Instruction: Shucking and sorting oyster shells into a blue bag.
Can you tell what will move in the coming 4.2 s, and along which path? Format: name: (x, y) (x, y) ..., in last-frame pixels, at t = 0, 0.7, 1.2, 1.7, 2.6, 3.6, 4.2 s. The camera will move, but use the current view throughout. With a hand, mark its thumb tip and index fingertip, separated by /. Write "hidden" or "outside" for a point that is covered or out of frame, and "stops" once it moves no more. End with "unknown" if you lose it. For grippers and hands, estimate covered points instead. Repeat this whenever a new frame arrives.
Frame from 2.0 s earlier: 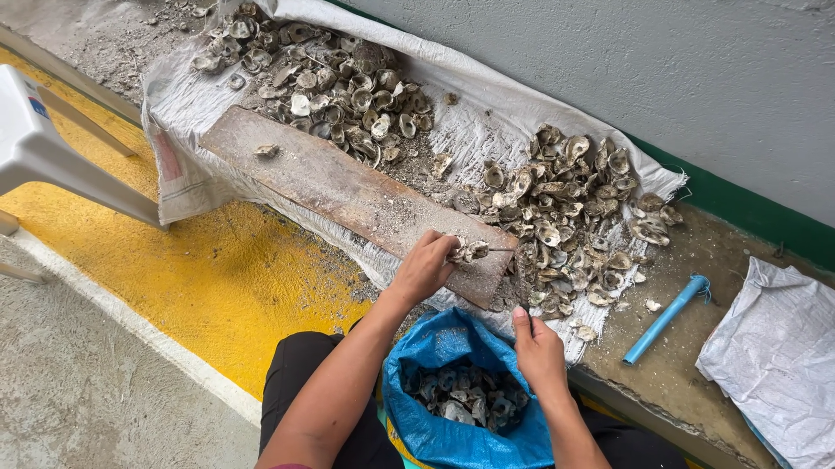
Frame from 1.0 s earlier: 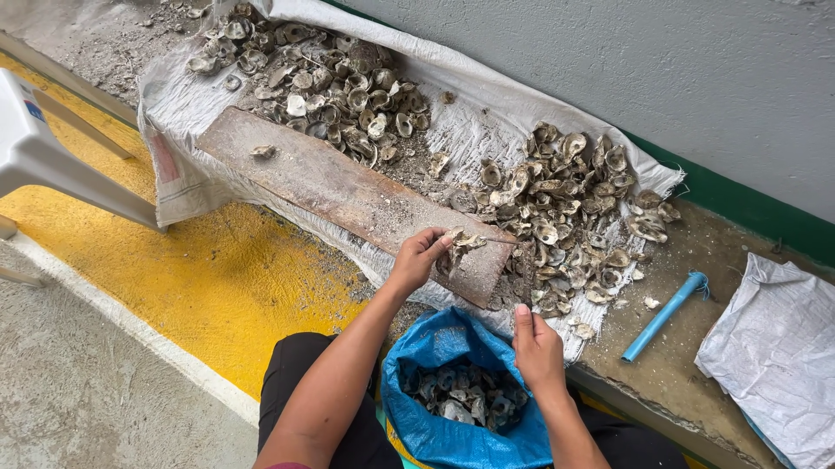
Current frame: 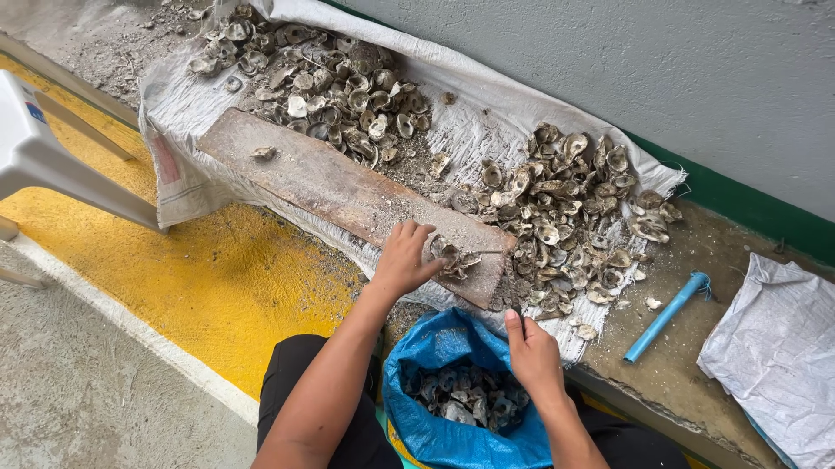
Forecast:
metal rebar pick hammer: (511, 287) (508, 288) (510, 287) (499, 292) (493, 284) (484, 284) (477, 286)
oyster shell cluster: (454, 259) (457, 256) (454, 252) (447, 248) (441, 245) stops
left hand: (446, 262)/(430, 228) (456, 274)/(447, 227) (448, 252)/(443, 246) (436, 258)/(439, 228) (424, 250)/(427, 240) (442, 249)/(440, 221) (450, 245)/(440, 226)
right hand: (509, 312)/(513, 343) (507, 313)/(512, 340) (510, 313)/(511, 345) (501, 318)/(511, 346) (492, 309)/(496, 332) (480, 309)/(487, 332) (476, 313)/(484, 333)

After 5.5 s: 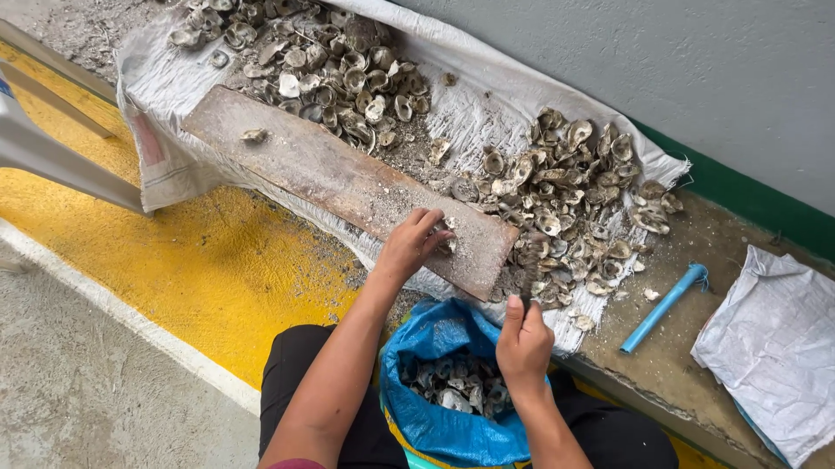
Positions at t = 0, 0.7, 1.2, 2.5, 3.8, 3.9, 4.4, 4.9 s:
metal rebar pick hammer: (514, 284) (483, 283) (495, 287) (480, 279) (480, 282) (487, 277) (528, 276) (525, 275)
right hand: (514, 298)/(508, 316) (476, 309)/(481, 328) (487, 305)/(487, 327) (480, 307)/(483, 325) (481, 309)/(486, 330) (487, 304)/(485, 324) (524, 298)/(511, 321) (522, 297)/(508, 323)

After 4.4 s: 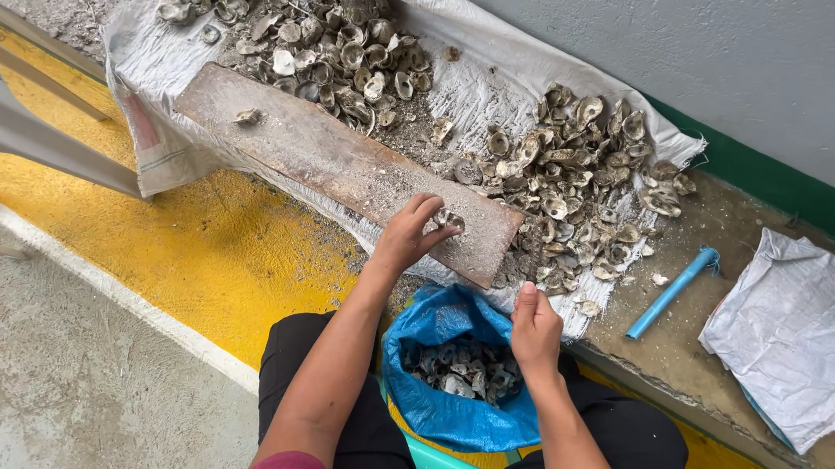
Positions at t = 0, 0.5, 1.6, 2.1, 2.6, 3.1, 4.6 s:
metal rebar pick hammer: (532, 263) (529, 262) (529, 267) (535, 263) (545, 269) (523, 277) (537, 292)
oyster shell cluster: (449, 220) (442, 214) (452, 263) (463, 268) (452, 269) (434, 259) (457, 296)
small oyster shell piece: hidden hidden hidden hidden (493, 280) (474, 308) hidden
left hand: (457, 233)/(443, 204) (454, 225)/(439, 199) (451, 260)/(451, 243) (456, 277)/(460, 253) (432, 272)/(442, 252) (412, 250)/(424, 236) (458, 317)/(467, 277)
right hand: (528, 285)/(514, 309) (525, 285)/(511, 311) (483, 283)/(493, 277) (490, 284)/(509, 300) (503, 285)/(522, 294) (486, 307)/(504, 313) (513, 293)/(507, 298)

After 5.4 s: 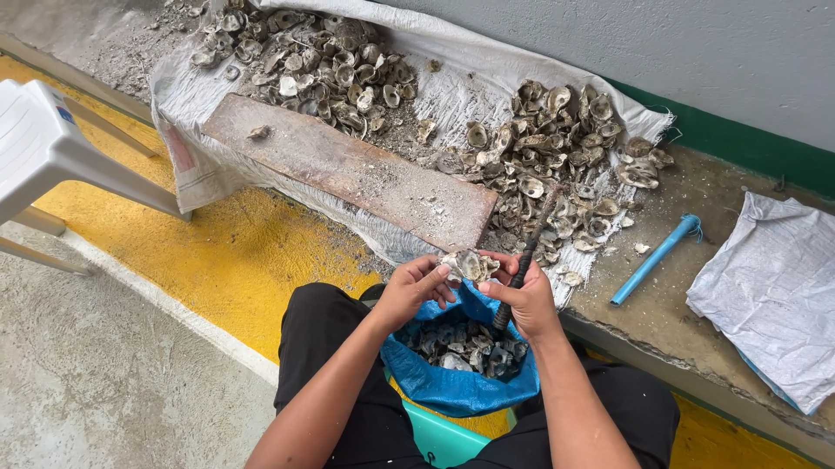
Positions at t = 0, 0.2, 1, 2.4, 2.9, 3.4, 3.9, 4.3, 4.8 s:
metal rebar pick hammer: (526, 258) (522, 258) (486, 238) (499, 233) (499, 233) (499, 233) (488, 241) stops
oyster shell cluster: (468, 266) (466, 267) (442, 209) (448, 214) (452, 215) stops
left hand: (443, 268)/(454, 268) (445, 267)/(453, 259) (434, 208)/(432, 208) (431, 213)/(432, 222) (435, 215)/(434, 224) (442, 210)/(437, 218) (458, 224)/(435, 216) (457, 222)/(435, 226) (444, 213)/(441, 208)
right hand: (485, 288)/(512, 273) (490, 274)/(507, 274) (490, 262)/(491, 285) (501, 257)/(493, 282) (501, 256)/(494, 282) (498, 259)/(498, 284) (490, 265)/(496, 289) stops

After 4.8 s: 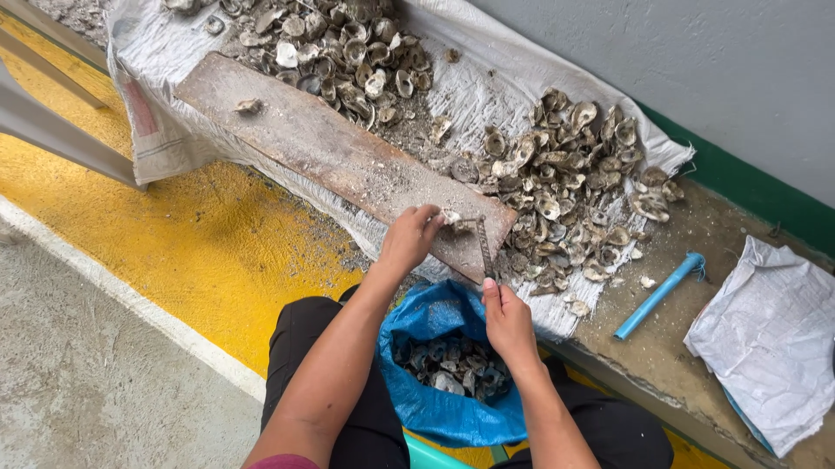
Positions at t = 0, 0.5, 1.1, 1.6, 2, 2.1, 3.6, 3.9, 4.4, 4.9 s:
metal rebar pick hammer: (485, 251) (484, 258) (485, 252) (498, 248) (483, 251) (493, 252) (493, 256) (566, 257) (547, 252) (536, 246)
left hand: (441, 219)/(436, 211) (452, 220)/(437, 201) (448, 226)/(436, 219) stops
right hand: (488, 280)/(487, 304) (487, 286)/(480, 315) (486, 278)/(485, 299) (496, 276)/(490, 305) (483, 282)/(485, 303) (492, 278)/(493, 306) (492, 283)/(493, 307) (551, 281)/(528, 301) (538, 279)/(522, 304) (529, 270)/(518, 295)

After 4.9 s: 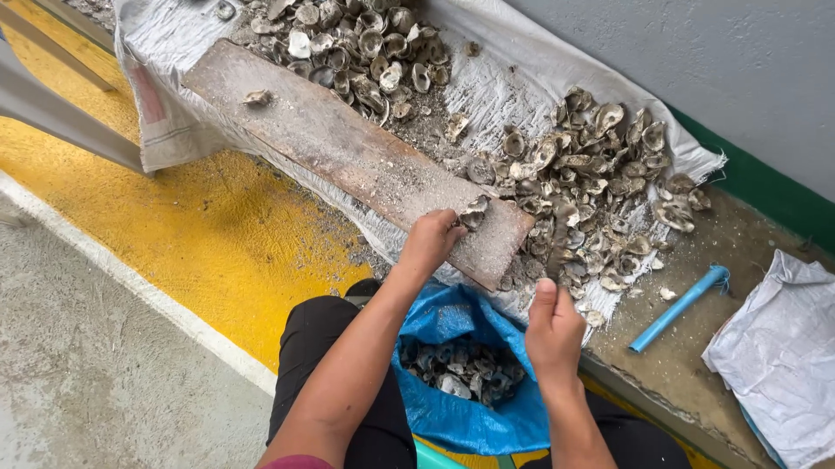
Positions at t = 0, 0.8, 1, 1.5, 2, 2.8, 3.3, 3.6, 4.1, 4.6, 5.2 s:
metal rebar pick hammer: (555, 255) (501, 265) (532, 264) (546, 264) (561, 279) (534, 276) (533, 276) (531, 278) (528, 279) (527, 277) (498, 267)
oyster shell cluster: (472, 212) (472, 210) (472, 213) (471, 213) (486, 209) (480, 202) (482, 187) (482, 188) (478, 185) (479, 207) (472, 211)
left hand: (465, 231)/(452, 225) (465, 229)/(450, 226) (464, 232)/(449, 228) (463, 232)/(448, 227) (475, 235)/(473, 204) (460, 217)/(468, 203) (453, 206)/(463, 212) (452, 206)/(466, 212) (450, 207)/(460, 209) (470, 225)/(466, 198) (478, 239)/(457, 229)
right hand: (546, 282)/(533, 305) (510, 290)/(508, 312) (528, 287)/(521, 311) (538, 284)/(528, 309) (539, 303)/(539, 299) (518, 303)/(516, 301) (519, 304)/(515, 301) (517, 304)/(513, 301) (515, 305)/(513, 302) (517, 296)/(507, 309) (493, 296)/(489, 315)

